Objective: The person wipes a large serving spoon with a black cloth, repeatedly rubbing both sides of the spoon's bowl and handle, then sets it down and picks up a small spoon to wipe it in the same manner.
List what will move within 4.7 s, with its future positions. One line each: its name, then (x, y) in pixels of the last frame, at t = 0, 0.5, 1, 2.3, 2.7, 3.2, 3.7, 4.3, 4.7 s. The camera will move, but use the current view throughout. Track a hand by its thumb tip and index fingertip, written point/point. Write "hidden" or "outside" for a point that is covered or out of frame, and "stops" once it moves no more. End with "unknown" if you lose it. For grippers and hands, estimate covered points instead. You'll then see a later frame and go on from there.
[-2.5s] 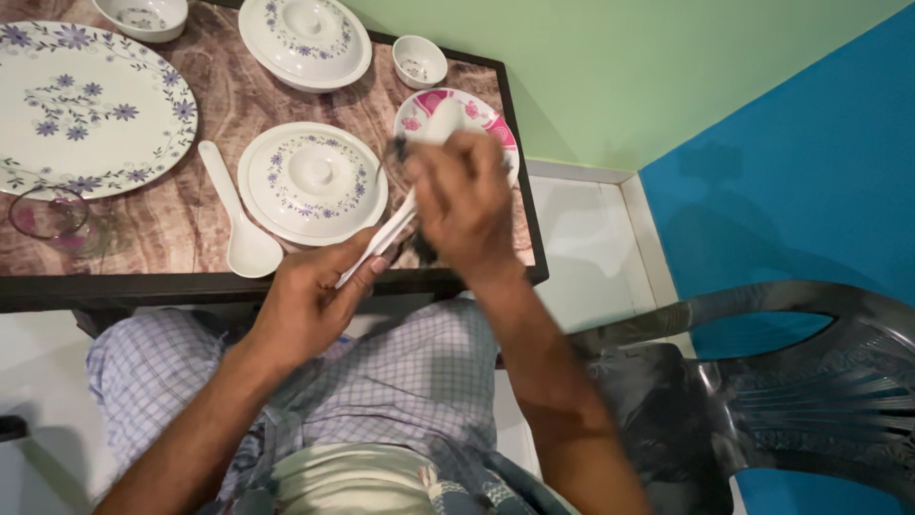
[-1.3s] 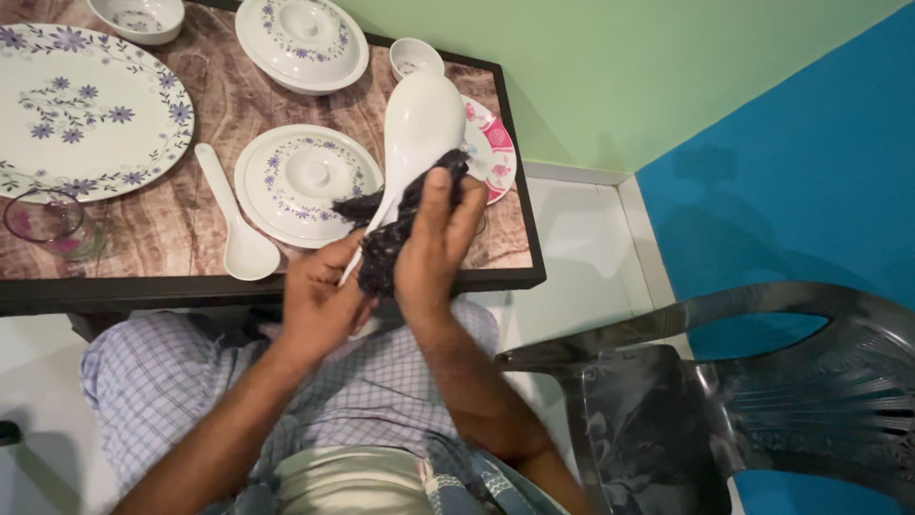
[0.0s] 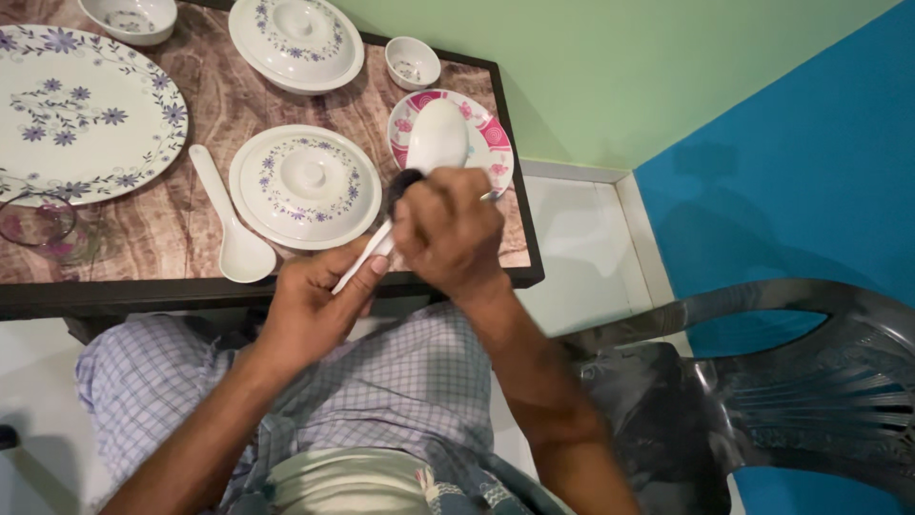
white plastic serving spoon: (407, 193) (398, 199) (405, 211) (425, 221) (419, 237) (410, 181) (391, 243) (418, 194) (399, 218)
black cloth: (406, 190) (417, 161) (453, 194) (456, 181) (429, 233) (386, 229) (416, 161) (462, 180) (434, 212)
left hand: (382, 268)/(393, 240) (373, 260)/(395, 241) (379, 269)/(392, 246) (384, 279)/(385, 247) (385, 284)/(384, 257) (371, 260)/(377, 225) (390, 268)/(390, 235) (371, 252)/(382, 243) (379, 271)/(375, 226)
right hand: (417, 192)/(425, 184) (432, 161)/(439, 158) (456, 128)/(461, 125) (445, 114)/(449, 105) (405, 149)/(412, 142) (461, 160)/(450, 144) (410, 165)/(425, 160) (454, 148)/(480, 128) (439, 164)/(448, 160)

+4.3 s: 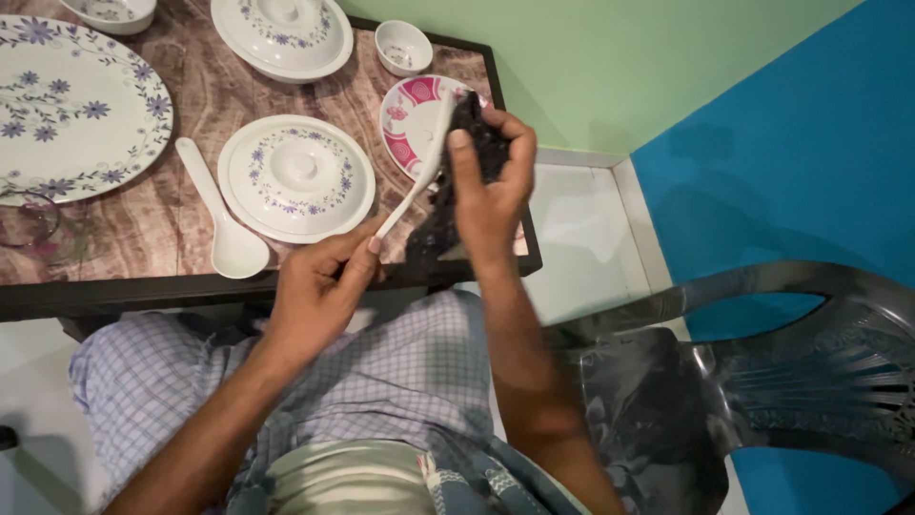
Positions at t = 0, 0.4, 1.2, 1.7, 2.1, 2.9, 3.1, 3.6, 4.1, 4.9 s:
white plastic serving spoon: (417, 189) (398, 213) (313, 179) (336, 125) (348, 18) (312, 13) (311, 13) (311, 14) (324, 8) (324, 8)
white plastic serving spoon: (220, 215) (220, 215) (220, 215) (220, 215) (220, 215) (220, 215) (220, 215) (220, 215) (203, 161) (239, 199)
black cloth: (460, 175) (433, 206) (409, 249) (409, 249) (409, 249) (409, 249) (409, 249) (409, 249) (409, 249) (383, 214)
left hand: (371, 247)/(382, 238) (379, 266)/(375, 221) (294, 217)/(281, 184) (254, 134)/(246, 113) (242, 110)/(213, 77) (211, 204)/(199, 179) (213, 212)/(203, 187) (207, 205)/(192, 178) (219, 212)/(230, 192) (210, 220)/(218, 212)
right hand: (453, 142)/(479, 122) (438, 159)/(447, 155) (401, 186)/(412, 165) (422, 132)/(422, 123) (403, 47)/(414, 41) (373, 18)/(366, 23) (372, 17)/(364, 24) (367, 18)/(371, 26) (381, 152)/(389, 132) (380, 241)/(401, 201)

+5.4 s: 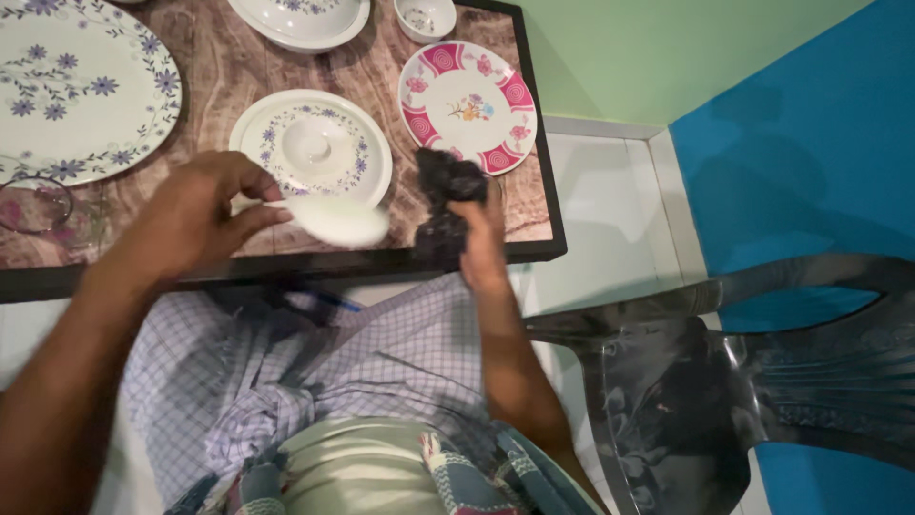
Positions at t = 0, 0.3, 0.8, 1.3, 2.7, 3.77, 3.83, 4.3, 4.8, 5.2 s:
white plastic serving spoon: (282, 206) (311, 210) (370, 242) (386, 236) (396, 239) (420, 240) (421, 244) (422, 241) (411, 230) (403, 222)
black cloth: (448, 200) (455, 193) (404, 175) (441, 161) (431, 180) (464, 194) (466, 194) (494, 170) (448, 196) (448, 173)
left hand: (276, 222)/(269, 201) (319, 223)/(324, 209) (379, 254)/(377, 227) (393, 255)/(398, 207) (405, 249)/(419, 214) (434, 253)/(451, 227) (433, 253)/(447, 214) (432, 250)/(442, 267) (422, 238)/(435, 244) (407, 232)/(430, 214)
right hand: (456, 206)/(466, 169) (455, 216)/(483, 157) (386, 203)/(399, 168) (423, 180)/(451, 143) (427, 198)/(440, 166) (457, 222)/(466, 198) (454, 235)/(455, 217) (480, 192)/(504, 168) (440, 217)/(445, 195) (444, 196)/(452, 166)

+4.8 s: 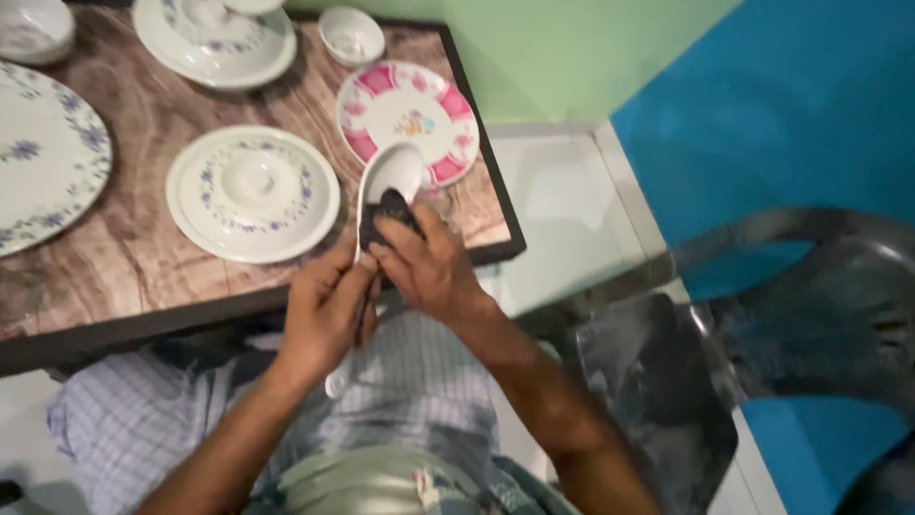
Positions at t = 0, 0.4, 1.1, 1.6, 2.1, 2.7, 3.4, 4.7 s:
white plastic serving spoon: (360, 257) (343, 251) (339, 238) (336, 245) (340, 243) (342, 247) (338, 249) (349, 260)
black cloth: (386, 219) (379, 196) (363, 192) (395, 147) (376, 177) (404, 145) (402, 143) (402, 167)
left hand: (365, 263)/(380, 267) (348, 259)/(369, 238) (345, 244)/(366, 224) (340, 249)/(359, 212) (345, 249)/(370, 228) (347, 255)/(368, 225) (342, 255)/(364, 243) (358, 268)/(372, 234)
right hand: (382, 241)/(383, 219) (380, 219)/(381, 189) (368, 203)/(378, 164) (383, 177)/(397, 143) (374, 203)/(388, 173) (391, 184)/(401, 151) (392, 190)/(396, 161) (388, 191)/(404, 161)

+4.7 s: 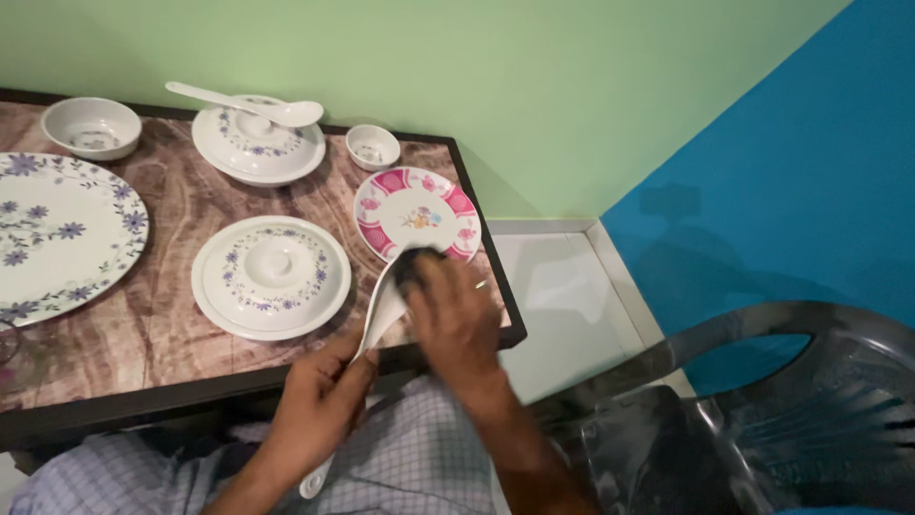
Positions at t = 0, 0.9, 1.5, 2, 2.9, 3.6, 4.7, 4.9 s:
white plastic serving spoon: (363, 351) (357, 348) (348, 345) (355, 351) (361, 347) (358, 344) (341, 337) (341, 325)
black cloth: (416, 267) (375, 310) (366, 307) (414, 268) (400, 251) (406, 238) (387, 300) (359, 338)
left hand: (371, 358)/(385, 326) (365, 352)/(382, 318) (358, 350)/(373, 332) (363, 356)/(381, 330) (369, 352)/(383, 338) (365, 350)/(374, 314) (351, 344)/(354, 303) (341, 338)/(342, 296)
right hand: (403, 288)/(418, 262) (373, 315)/(378, 290) (369, 305)/(381, 292) (393, 282)/(410, 267) (385, 281)/(397, 264) (385, 265)/(392, 243) (399, 253)/(391, 271) (372, 285)/(365, 301)

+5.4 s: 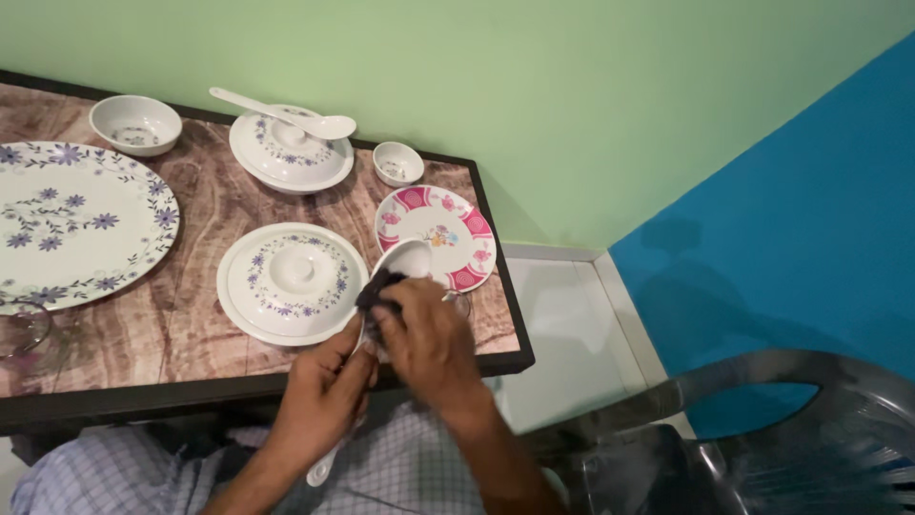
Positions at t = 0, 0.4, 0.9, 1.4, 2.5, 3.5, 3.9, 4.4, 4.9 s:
black cloth: (377, 295) (398, 278) (427, 271) (392, 288) (391, 303) (451, 259) (372, 321) (440, 267) (416, 253)
left hand: (373, 350)/(385, 314) (374, 348)/(391, 333) (382, 352)/(395, 316) (378, 343)/(392, 308) (375, 351)/(391, 318) (375, 353)/(395, 329) (378, 362)/(373, 363) (379, 351)/(392, 316) (368, 340)/(382, 303)
right hand: (394, 295)/(405, 276) (393, 295)/(405, 269) (411, 279)/(434, 254) (395, 303)/(407, 270) (397, 313)/(404, 288) (450, 254)/(459, 229) (405, 322)/(376, 309) (428, 261)/(442, 241) (403, 281)/(423, 250)

